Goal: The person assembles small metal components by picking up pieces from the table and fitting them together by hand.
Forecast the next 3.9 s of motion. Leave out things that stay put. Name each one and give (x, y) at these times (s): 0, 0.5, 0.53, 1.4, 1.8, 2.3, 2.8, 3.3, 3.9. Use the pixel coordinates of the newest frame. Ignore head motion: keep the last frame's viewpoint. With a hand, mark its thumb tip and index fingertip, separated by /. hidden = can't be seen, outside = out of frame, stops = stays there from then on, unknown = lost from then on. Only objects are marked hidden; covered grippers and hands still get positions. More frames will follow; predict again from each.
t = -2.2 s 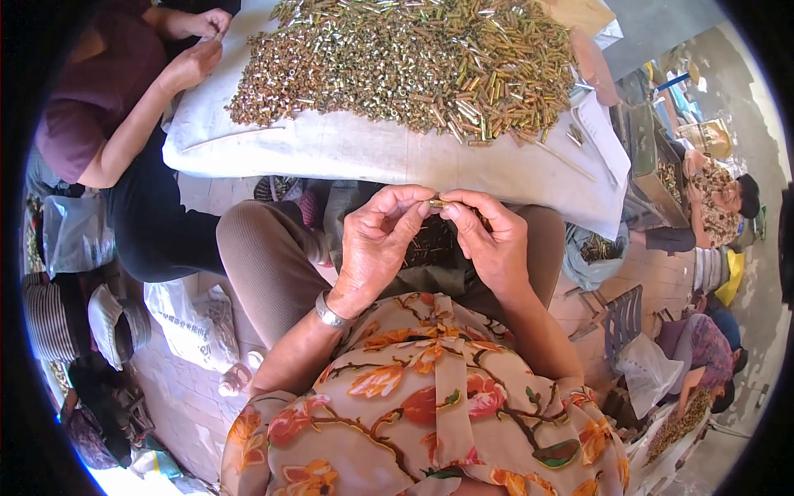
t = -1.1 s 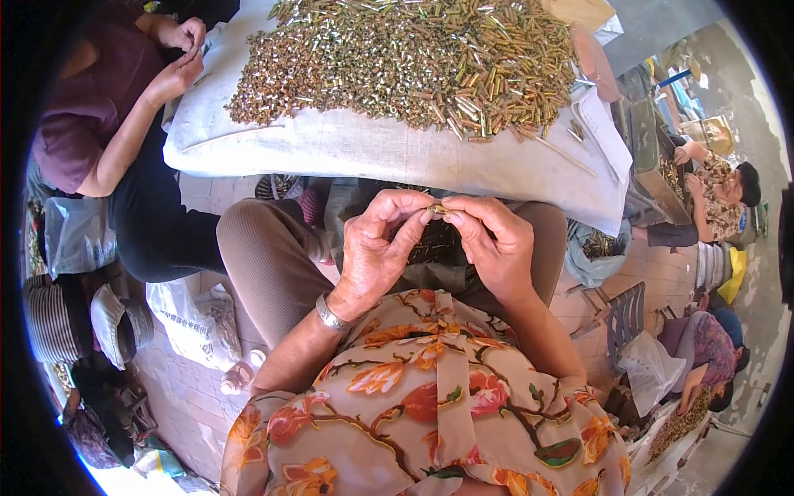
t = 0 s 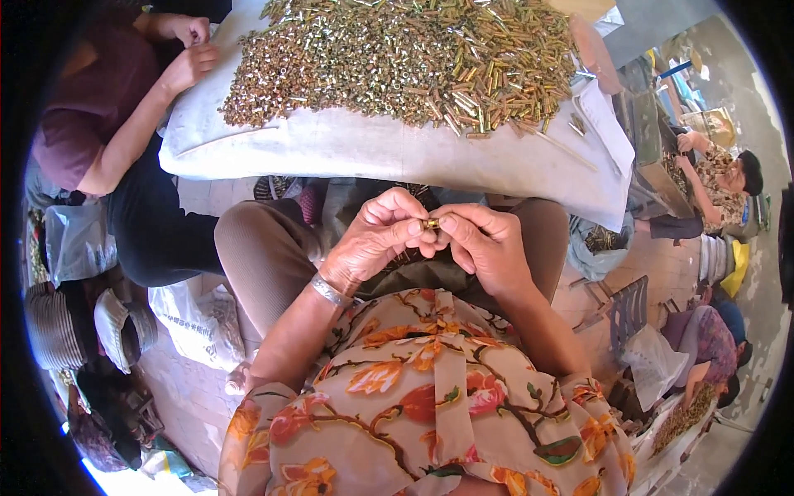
brass metal sleeve: hidden hidden hidden hidden (460, 178) (449, 195) (449, 204) (439, 221) (431, 220)
small metal cone nut: hidden hidden hidden hidden (424, 180) (428, 193) (440, 203) hidden hidden
left hand: (416, 226)/(419, 222) (414, 221)/(424, 209) (414, 219)/(424, 208) (412, 128)/(410, 121) (417, 175)/(426, 170) (418, 198)/(423, 186) (421, 207)/(425, 197) (420, 222)/(423, 216) (413, 215)/(424, 204)
right hand: (446, 225)/(431, 221) (448, 218)/(432, 225) (448, 217)/(433, 225) (485, 150)/(479, 139) (463, 178)/(457, 161) (454, 203)/(461, 189) (459, 207)/(458, 191) (455, 221)/(447, 214) (448, 216)/(433, 215)

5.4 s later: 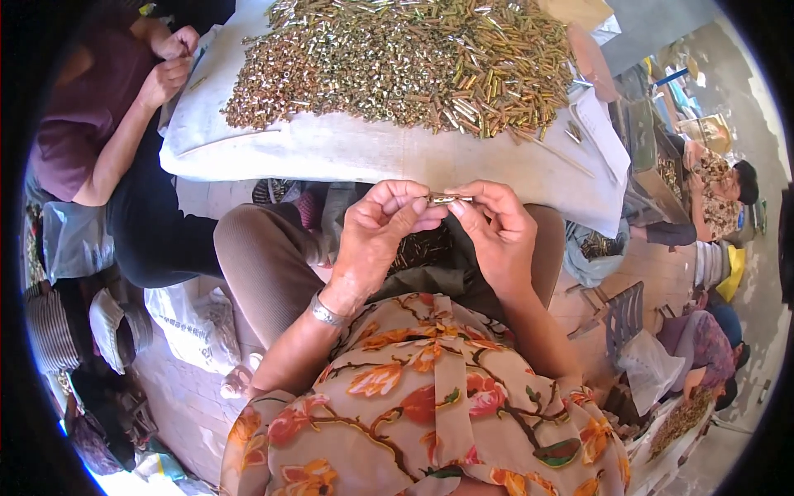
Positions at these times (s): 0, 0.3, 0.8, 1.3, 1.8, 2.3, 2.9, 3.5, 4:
brass metal sleeve: (454, 198) (453, 204) (439, 244) (443, 209) hidden hidden hidden hidden hidden
brass metal sleeve: hidden hidden hidden hidden hidden hidden (466, 167) (451, 182) (440, 198)
small metal cone nut: hidden hidden hidden hidden hidden hidden hidden (419, 180) (429, 195)
left hand: (419, 203)/(424, 193) (422, 209)/(427, 197) (423, 244)/(430, 236) (424, 205)/(435, 201) (403, 161)/(403, 149) (408, 135)/(406, 126) (390, 132)/(393, 123) (421, 183)/(430, 179) (414, 197)/(426, 186)
right hand: (460, 205)/(463, 187) (456, 210)/(461, 196) (456, 236)/(444, 231) (461, 206)/(450, 203) (494, 171)/(484, 171) (461, 137)/(462, 131) (463, 170)/(460, 159) (458, 187)/(455, 172) (453, 205)/(448, 189)

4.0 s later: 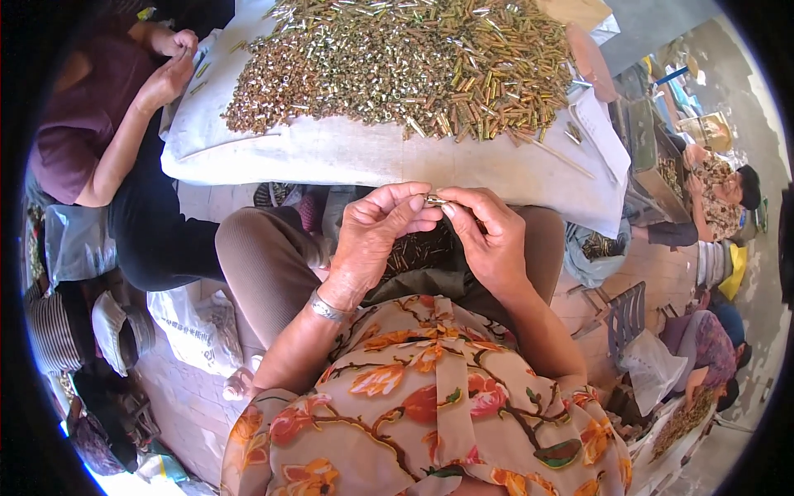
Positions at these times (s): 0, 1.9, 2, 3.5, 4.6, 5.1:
brass metal sleeve: (439, 201) (432, 233) (431, 236) (437, 187) (419, 174) (428, 179)
left hand: (414, 200)/(426, 189) (409, 232)/(421, 219) (407, 234)/(421, 222) (428, 193)/(429, 188) (417, 187)/(412, 167) (420, 187)/(421, 175)
right hand: (453, 208)/(447, 192) (451, 236)/(438, 227) (451, 236)/(437, 228) (452, 188)/(444, 184) (437, 170)/(428, 165) (439, 185)/(431, 181)

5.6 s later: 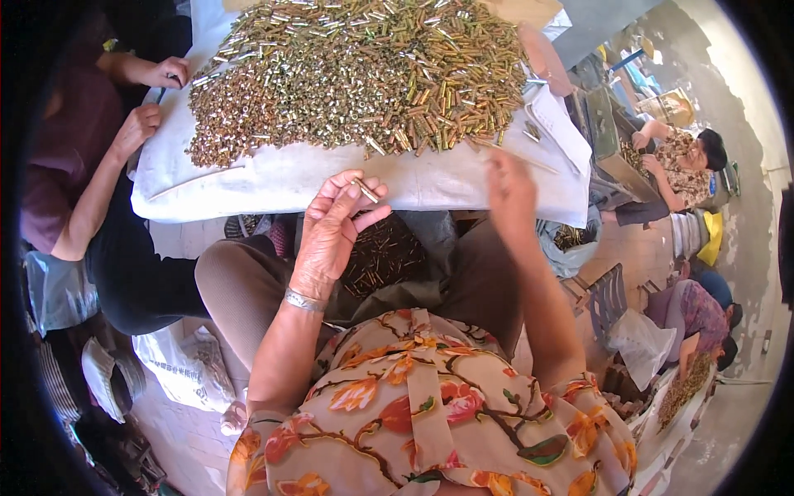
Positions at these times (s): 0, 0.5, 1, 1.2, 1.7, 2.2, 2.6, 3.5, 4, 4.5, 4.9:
thin wooden stick: (519, 157) (516, 167) (400, 198) (397, 197) (395, 195) (511, 171) (530, 163) stops
brass metal sleeve: (366, 190) (365, 175) (366, 173) (368, 175) (365, 174) (388, 205) hidden hidden hidden hidden hidden
brass metal sleeve: hidden hidden hidden hidden hidden hidden hidden (402, 210) (409, 220) (415, 244) hidden
left hand: (355, 188)/(363, 173) (358, 175)/(362, 157) (355, 173)/(361, 157) (358, 174)/(363, 159) (361, 175)/(365, 160) (378, 203)/(381, 186) (372, 162)/(363, 154) (381, 214)/(387, 203) (386, 224)/(392, 210) (399, 248)/(407, 242) (386, 171)/(387, 156)
right hand: (489, 171)/(492, 157) (529, 193)/(527, 182) (438, 226)/(426, 207) (428, 221)/(414, 200) (428, 221)/(416, 201) (526, 177)/(524, 162) (392, 149)/(392, 141) (418, 218)/(410, 200) (426, 224)/(413, 211) (428, 239)/(410, 242) (452, 172)/(444, 183)

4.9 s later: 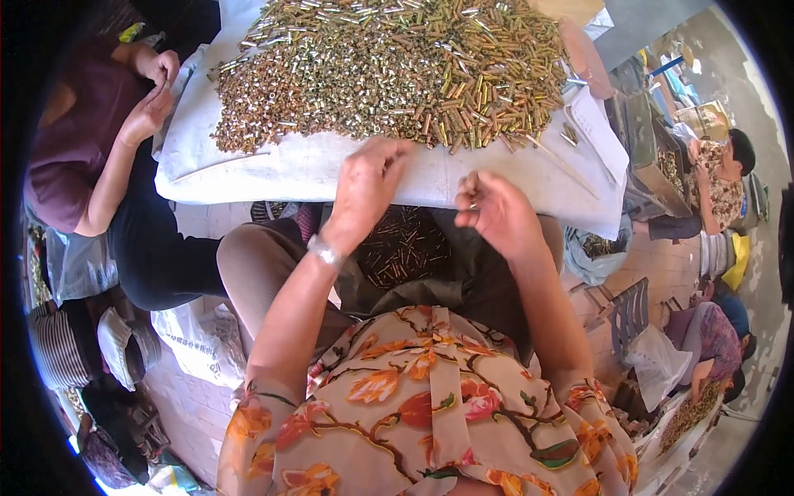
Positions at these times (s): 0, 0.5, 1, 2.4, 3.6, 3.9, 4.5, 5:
brass metal sleeve: hidden hidden (456, 170) (451, 173) (422, 230) (425, 269) (425, 242) (421, 236)
left hand: (409, 167)/(411, 151) (396, 141)/(399, 137) (399, 139)/(398, 131) (391, 181)/(387, 170) (400, 235)/(403, 219) (407, 270)/(418, 260) (395, 239)/(409, 237) (399, 233)/(410, 229)
right hand: (478, 172)/(469, 183) (457, 144)/(466, 145) (458, 182)/(460, 169) (453, 184)/(456, 171) (441, 239)/(431, 219) (439, 266)/(425, 258) (437, 247)/(423, 236) (438, 241)/(424, 237)

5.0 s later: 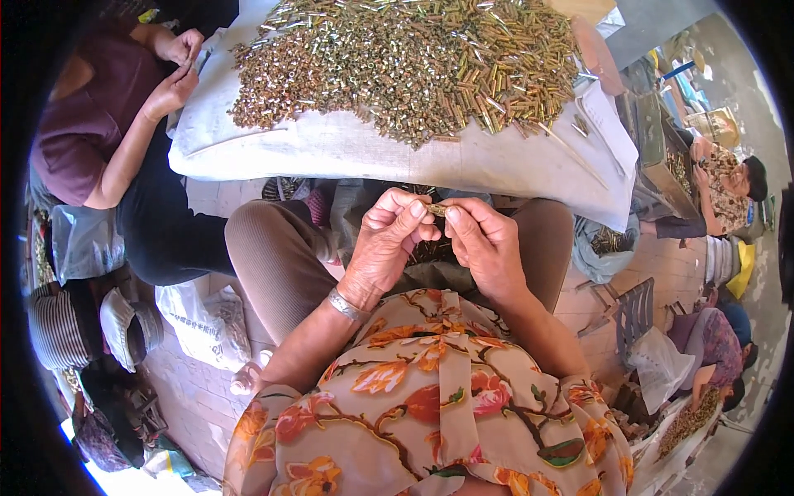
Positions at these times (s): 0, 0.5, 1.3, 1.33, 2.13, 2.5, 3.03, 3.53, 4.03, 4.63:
brass metal sleeve: hidden hidden hidden hidden (438, 185) (436, 198) (438, 203) (444, 227) (448, 238) (439, 217)
small metal cone nut: hidden hidden hidden hidden (416, 182) (422, 197) (421, 202) hidden hidden hidden
left hand: (415, 205)/(425, 203) (408, 206)/(429, 200) (415, 165)/(413, 159) (415, 157)/(410, 150) (407, 188)/(411, 177) (416, 207)/(408, 182) (416, 212)/(406, 184) (428, 239)/(434, 221) (432, 253)/(439, 246) (418, 213)/(431, 209)
right hand: (453, 215)/(439, 212) (448, 216)/(434, 220) (477, 154)/(467, 163) (474, 144)/(468, 153) (453, 192)/(448, 181) (451, 203)/(446, 190) (455, 209)/(450, 195) (463, 220)/(452, 216) (459, 231)/(443, 235) (454, 221)/(443, 212)

